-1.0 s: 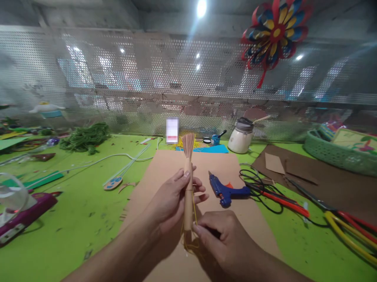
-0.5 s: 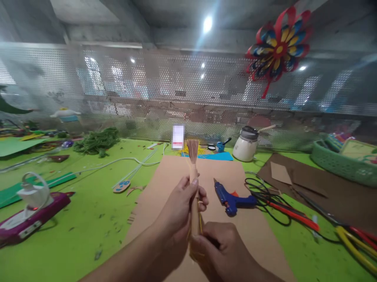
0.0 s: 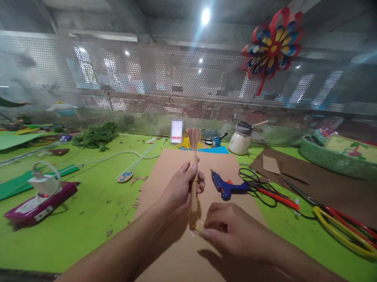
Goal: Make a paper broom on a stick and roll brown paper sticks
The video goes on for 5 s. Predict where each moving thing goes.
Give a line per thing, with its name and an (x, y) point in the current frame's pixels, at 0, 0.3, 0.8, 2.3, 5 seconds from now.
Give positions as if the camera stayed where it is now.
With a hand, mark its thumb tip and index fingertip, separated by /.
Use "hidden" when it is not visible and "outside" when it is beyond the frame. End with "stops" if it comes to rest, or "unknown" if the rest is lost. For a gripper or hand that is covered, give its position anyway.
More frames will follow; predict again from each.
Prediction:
paper broom with yellow string: (194, 179) (211, 168) (190, 158) hidden (132, 168)
left hand: (198, 166)/(200, 163) (218, 170)/(219, 171) (192, 153)/(195, 154) unknown
right hand: (204, 231)/(207, 239) (222, 159)/(215, 161) (193, 198)/(191, 204) outside (173, 190)/(179, 196)

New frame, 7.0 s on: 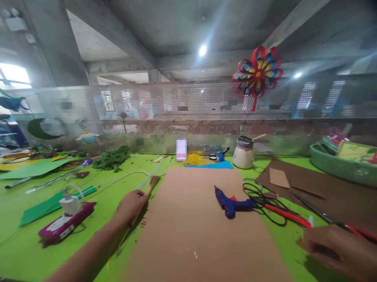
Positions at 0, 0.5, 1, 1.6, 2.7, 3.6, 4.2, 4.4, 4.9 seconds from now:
folded brown paper piece: (307, 183) (307, 183) (307, 183) (307, 183) (307, 183) (307, 183) (307, 183) (307, 183) (311, 172)
left hand: (150, 193)/(147, 200) (150, 193)/(147, 199) (143, 186)/(140, 186) (198, 197)/(198, 203) (195, 202)/(197, 206) (198, 200)/(195, 204) (195, 198)/(194, 204) unknown

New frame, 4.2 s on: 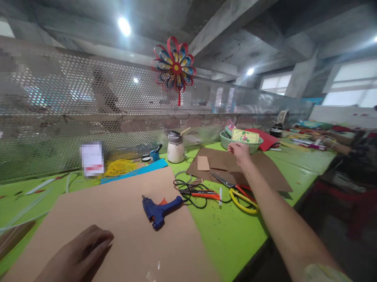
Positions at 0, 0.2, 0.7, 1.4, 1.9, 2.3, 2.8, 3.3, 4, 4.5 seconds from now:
folded brown paper piece: (219, 164) (219, 164) (220, 158) (135, 193) (107, 225) (99, 231) (111, 228) (108, 232) (91, 248) (99, 240)
right hand: (225, 143)/(226, 141) (218, 156)/(218, 152) (219, 157)/(219, 154) (171, 186)/(172, 186) (152, 206)/(152, 208) (161, 183)/(151, 199) (150, 202)/(159, 208) (152, 200)/(155, 205) (130, 237)/(148, 238) (137, 227)/(149, 238)

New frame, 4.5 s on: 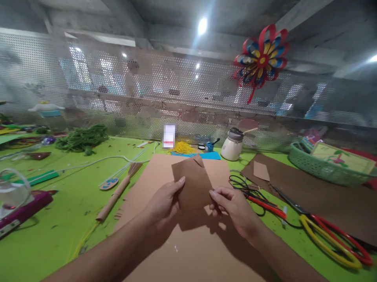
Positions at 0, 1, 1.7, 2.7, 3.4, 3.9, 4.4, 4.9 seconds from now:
folded brown paper piece: (193, 185) (200, 207) (198, 186) (194, 222) (195, 237) (192, 226) (192, 213) (196, 229)
left hand: (188, 180)/(198, 181) (193, 200)/(207, 190) (196, 183)/(199, 199) (191, 187)/(192, 187) (179, 221)/(186, 195) (179, 207)/(183, 208) (169, 217)/(175, 219) (167, 247)/(185, 207)
right hand: (208, 191)/(212, 204) (212, 193)/(210, 180) (210, 195)/(207, 203) (207, 211)/(215, 217) (208, 220)/(207, 210) (211, 208)/(215, 215) (220, 231)/(208, 233) (220, 248)/(209, 251)

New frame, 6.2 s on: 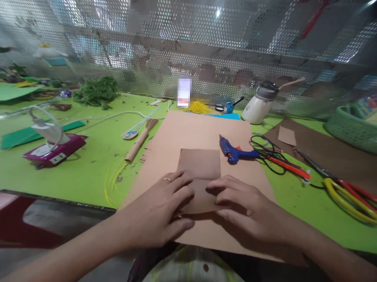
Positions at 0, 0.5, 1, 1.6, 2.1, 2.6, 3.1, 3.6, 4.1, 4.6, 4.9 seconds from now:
folded brown paper piece: (199, 179) (202, 208) (198, 193) (193, 181) (208, 197) (204, 181) (204, 174) (205, 169) stops
left hand: (188, 220)/(190, 205) (174, 187)/(194, 193) (159, 138)/(164, 130) (196, 189)/(200, 180) (200, 169)/(207, 167) (198, 170)/(205, 166) (203, 170)/(207, 163) (207, 165)/(212, 159) (211, 171)/(214, 160) (208, 187)/(206, 202) (207, 187)/(207, 196)
right hand: (220, 213)/(216, 211) (226, 159)/(219, 149) (226, 205)/(218, 205) (198, 222)/(192, 202) (240, 224)/(223, 212) (214, 182)/(209, 172) (213, 179)/(211, 170) (223, 167)/(218, 170) (225, 167)/(221, 177) (223, 166)/(220, 174) (226, 167)/(225, 177)

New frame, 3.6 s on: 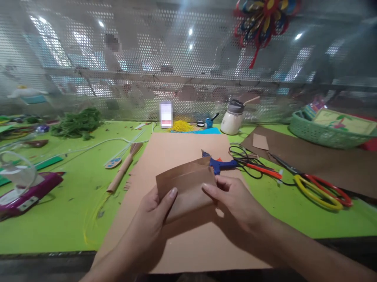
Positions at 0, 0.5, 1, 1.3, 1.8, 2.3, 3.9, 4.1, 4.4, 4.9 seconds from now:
left hand: (185, 186)/(192, 178) (188, 191)/(193, 179) (191, 207)/(194, 222) (191, 207)/(194, 215) (187, 202)/(189, 205) (191, 204)/(194, 201) (172, 204)/(177, 210) (172, 205)/(176, 208) (169, 203)/(173, 209) (177, 208)/(175, 214)
right hand: (202, 184)/(200, 187) (204, 184)/(204, 193) (203, 182)/(203, 190) (206, 184)/(207, 193) (201, 188)/(200, 185) (198, 192)/(197, 180) (191, 224)/(174, 217) (189, 230)/(172, 218) (181, 237)/(167, 221) (180, 244)/(176, 215)

